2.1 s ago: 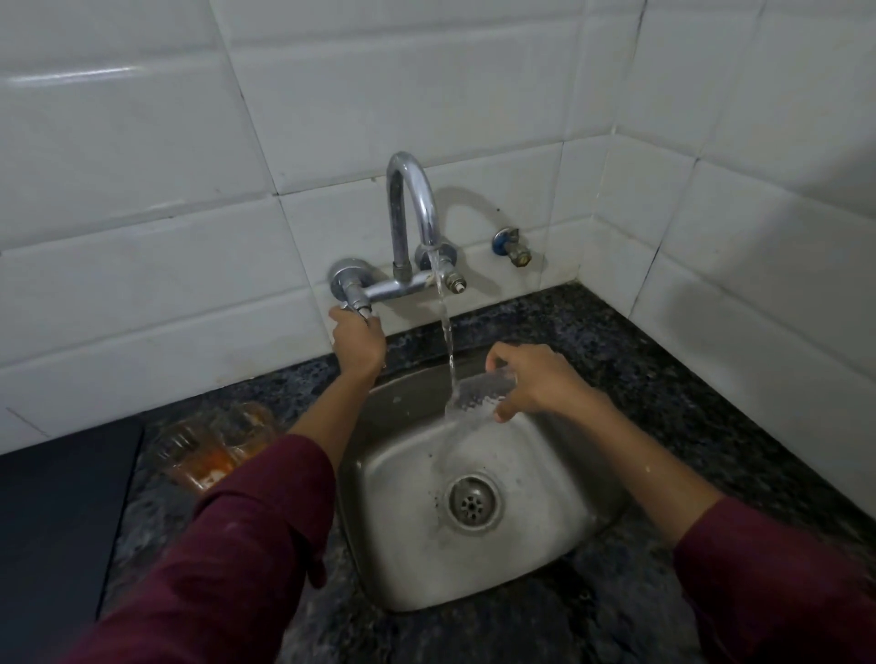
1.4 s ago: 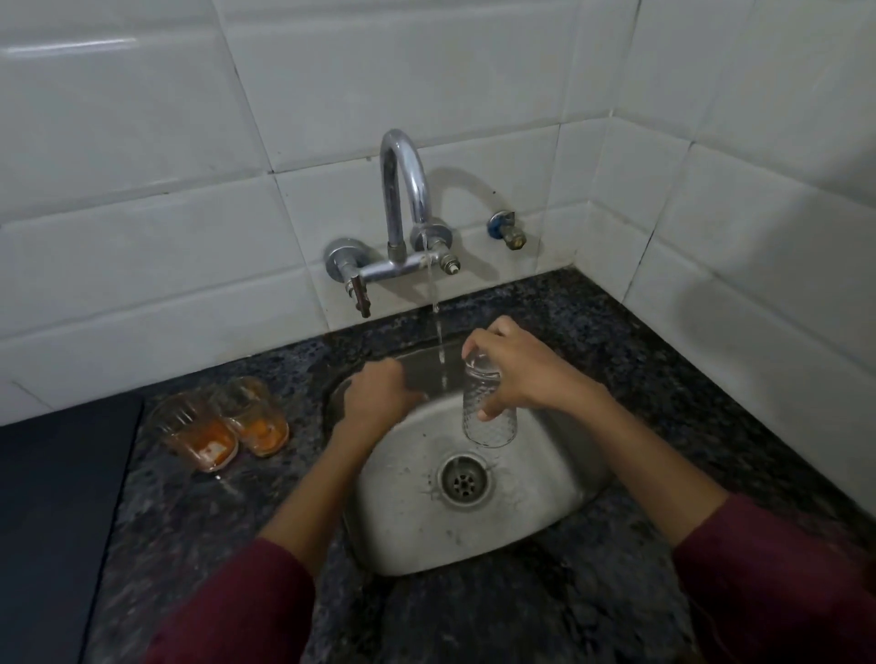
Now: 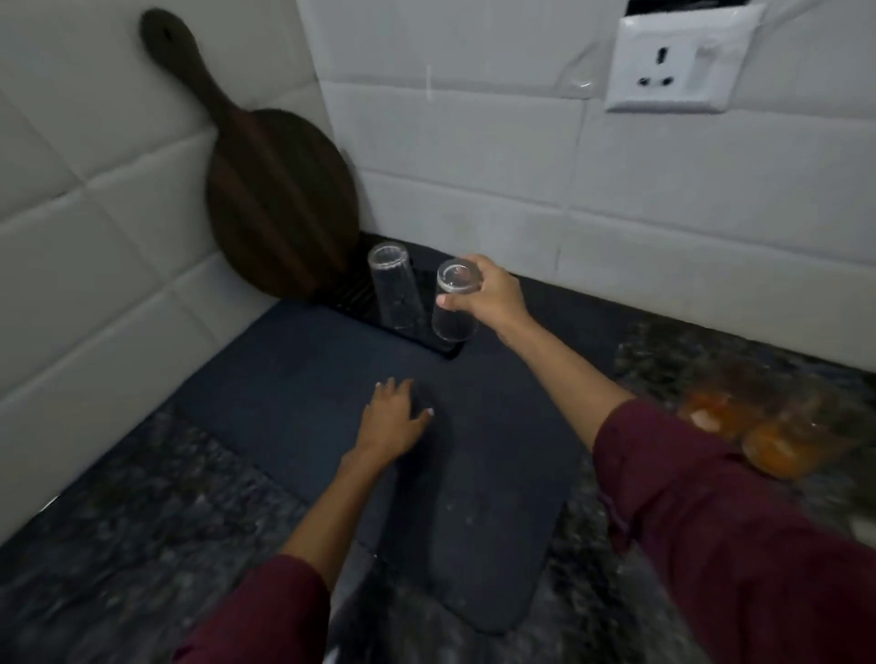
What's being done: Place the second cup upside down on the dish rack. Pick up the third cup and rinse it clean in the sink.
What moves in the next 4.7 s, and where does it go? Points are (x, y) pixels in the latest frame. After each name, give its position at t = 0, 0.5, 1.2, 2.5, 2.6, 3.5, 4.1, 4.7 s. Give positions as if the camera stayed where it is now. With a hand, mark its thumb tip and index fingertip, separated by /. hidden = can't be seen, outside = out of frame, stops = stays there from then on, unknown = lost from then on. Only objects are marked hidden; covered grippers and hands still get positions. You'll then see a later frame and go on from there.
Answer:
small textured clear glass: (456, 300) (433, 304) (473, 311) hidden hidden hidden hidden hidden
clear drinking glass: (731, 404) (731, 404) (731, 404) outside outside outside outside outside
left hand: (431, 409)/(407, 380) (419, 409)/(398, 378) (723, 460)/(684, 394) outside outside outside outside outside
right hand: (434, 304)/(455, 269) (418, 307)/(433, 276) (810, 455)/(814, 411) outside outside outside outside outside

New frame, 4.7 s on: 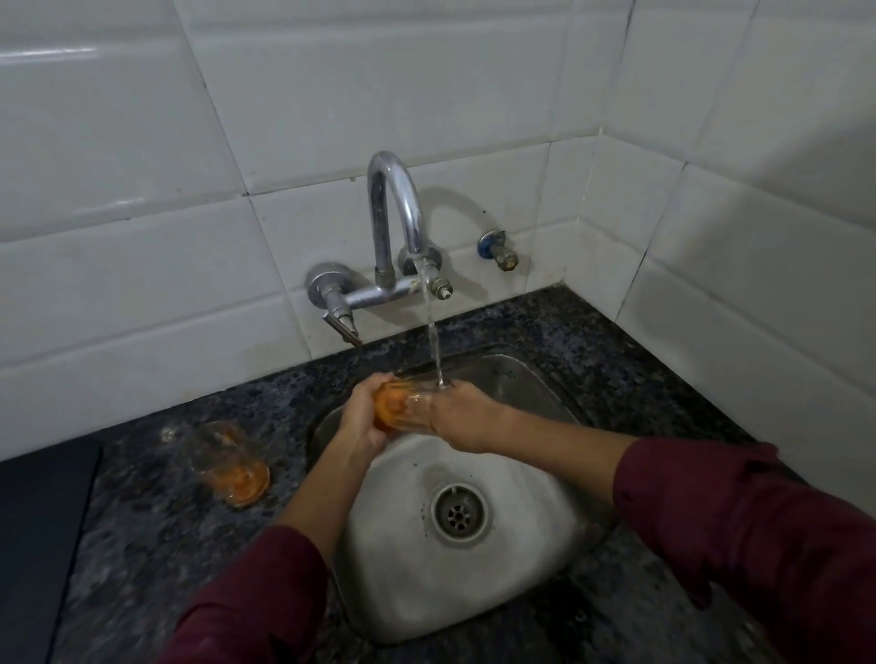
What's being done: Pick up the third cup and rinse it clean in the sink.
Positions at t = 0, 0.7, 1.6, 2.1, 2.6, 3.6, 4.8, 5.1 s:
clear drinking glass: (408, 405) (413, 404) (424, 411) (408, 421) (419, 487) (432, 424) (431, 416) (429, 400)
left hand: (397, 375)/(401, 380) (398, 368)/(411, 379) (411, 379)/(410, 383) (390, 392)/(412, 399) (423, 436)/(461, 482) (461, 436)/(441, 396) (461, 421)/(445, 391) (464, 405)/(422, 375)
right hand: (438, 414)/(423, 402) (440, 428)/(422, 409) (447, 440)/(426, 423) (420, 446)/(404, 430) (434, 452)/(430, 453) (446, 381)/(436, 403) (442, 368)/(433, 380) (443, 362)/(433, 371)

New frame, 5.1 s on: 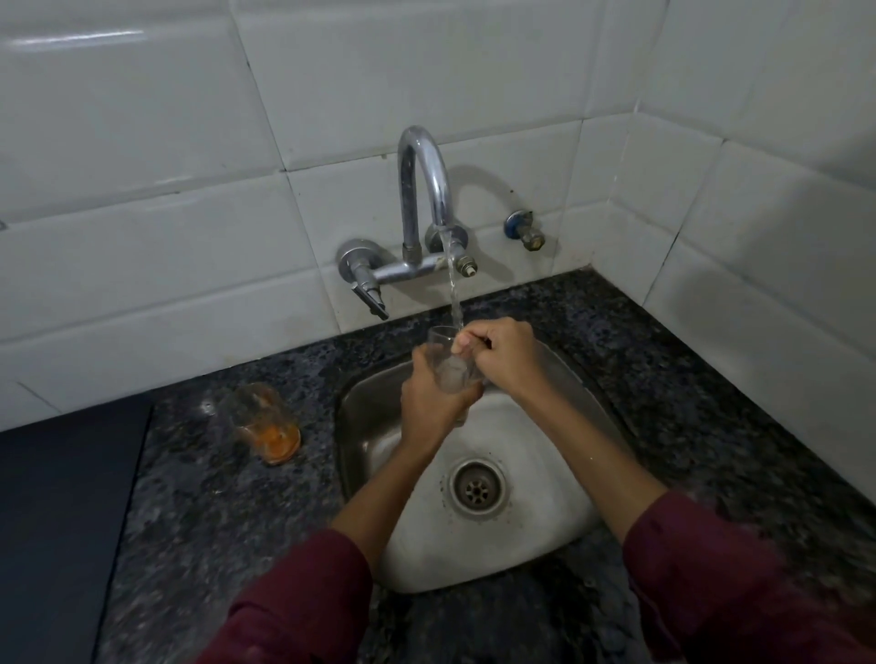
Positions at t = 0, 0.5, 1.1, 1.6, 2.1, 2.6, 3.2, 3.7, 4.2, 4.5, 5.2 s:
clear drinking glass: (450, 370) (454, 373) (448, 381) (463, 443) (463, 392) (460, 380) (461, 380) (450, 382) (464, 384) (471, 371) (476, 397)
chrome tap lever handle: (371, 300) (371, 300) (371, 300) (371, 300) (371, 300) (371, 300) (371, 300) (371, 300) (369, 295) (365, 282) (369, 301)
left hand: (484, 377)/(444, 348) (488, 375)/(455, 336) (478, 376)/(446, 332) (489, 408)/(489, 412) (427, 352)/(459, 362) (426, 332)/(444, 350) (421, 337)/(437, 354) (414, 362)/(422, 362) (381, 295)/(367, 299) (373, 296)/(355, 287) (500, 456)/(468, 396)
right hand: (465, 335)/(455, 343) (466, 325)/(457, 337) (461, 331)/(451, 344) (469, 393)/(463, 400) (443, 416)/(470, 345) (446, 411)/(446, 341) (453, 375)/(439, 356) (455, 365)/(428, 381) (459, 424)/(458, 356) (475, 412)/(483, 349) (476, 438)/(453, 351)

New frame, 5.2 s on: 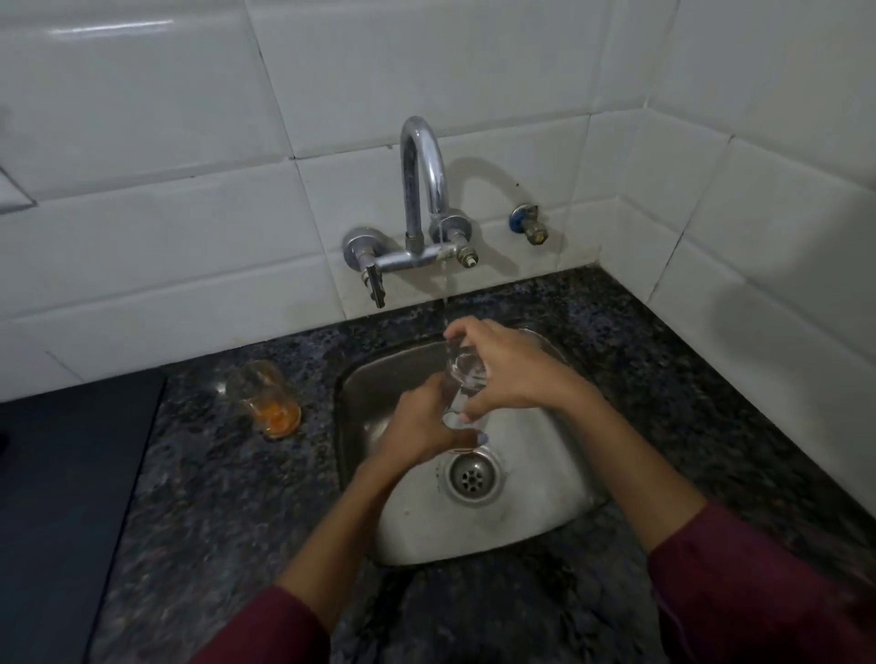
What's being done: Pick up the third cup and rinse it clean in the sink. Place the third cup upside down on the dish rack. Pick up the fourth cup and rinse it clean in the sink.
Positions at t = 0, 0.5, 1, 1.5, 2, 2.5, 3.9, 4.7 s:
clear drinking glass: (467, 382) (387, 399) outside outside outside outside hidden hidden
clear drinking glass: (268, 400) (268, 400) (268, 400) (268, 400) (268, 400) (268, 400) (385, 396) (422, 367)
left hand: (486, 439)/(460, 381) (396, 439)/(366, 389) outside outside outside (223, 442)/(201, 392) (412, 399)/(392, 362) (407, 344)/(407, 344)
right hand: (462, 419)/(445, 336) (363, 419)/(386, 373) outside outside outside (242, 373)/(226, 336) (376, 348)/(372, 345) (425, 355)/(419, 355)

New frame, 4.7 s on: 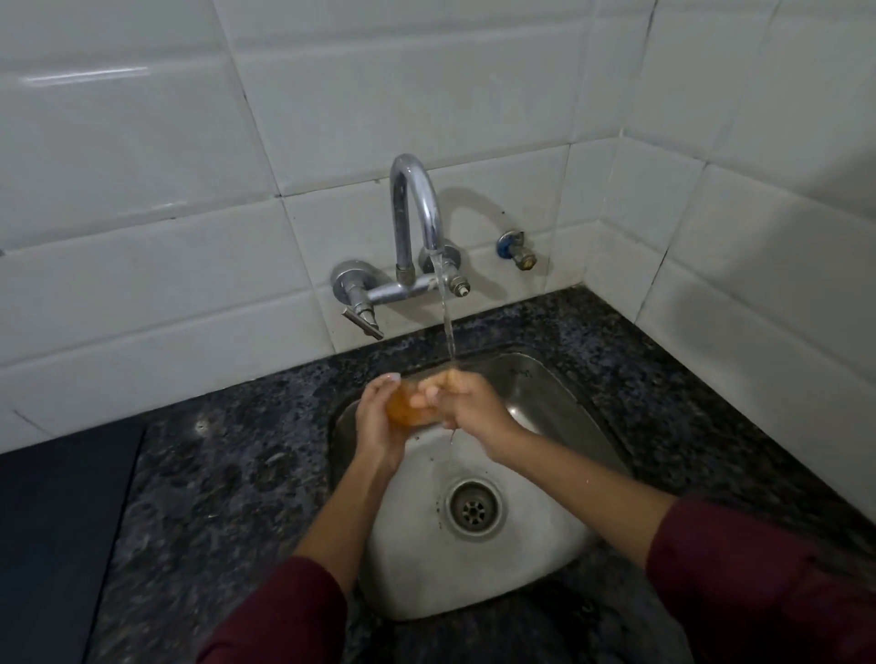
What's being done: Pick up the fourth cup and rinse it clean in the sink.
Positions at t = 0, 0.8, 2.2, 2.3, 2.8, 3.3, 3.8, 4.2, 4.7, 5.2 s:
clear drinking glass: (419, 401) (421, 394) (425, 409) (425, 414) (432, 449) (437, 471) (441, 424) (446, 413) (444, 395) (442, 387)
left hand: (404, 379)/(403, 379) (404, 370)/(425, 376) (409, 379)/(420, 389) (409, 380)/(419, 388) (424, 400)/(452, 438) (439, 430)/(477, 476) (467, 421)/(455, 402) (471, 415)/(468, 393) (478, 401)/(444, 367) (469, 399)/(453, 359)
right hand: (424, 391)/(417, 391) (447, 408)/(403, 405) (433, 444)/(396, 417) (439, 446)/(403, 427) (448, 441)/(436, 435) (446, 439)/(444, 437) (458, 382)/(447, 396) (463, 368)/(450, 382) (461, 367)/(446, 372) (460, 345)/(448, 357)

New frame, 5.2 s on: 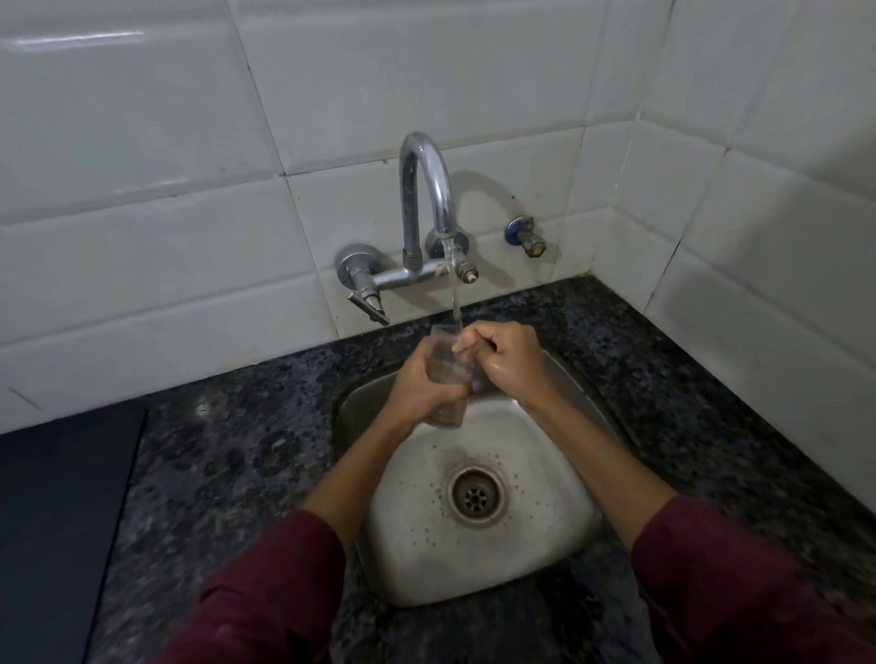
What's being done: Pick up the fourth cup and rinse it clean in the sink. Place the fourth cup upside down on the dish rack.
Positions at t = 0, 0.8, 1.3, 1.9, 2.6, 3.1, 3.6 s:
clear drinking glass: (449, 375) (452, 418) (458, 426) (507, 400) (484, 442) (382, 438) outside
left hand: (477, 388)/(460, 347) (450, 370)/(484, 407) (454, 399)/(484, 417) (382, 293)/(364, 311) (494, 493)/(476, 420) (384, 491)/(360, 437) outside
right hand: (469, 333)/(456, 345) (468, 378)/(454, 379) (463, 457)/(448, 400) (493, 393)/(506, 372) (470, 444)/(475, 403) (355, 448)/(368, 403) outside

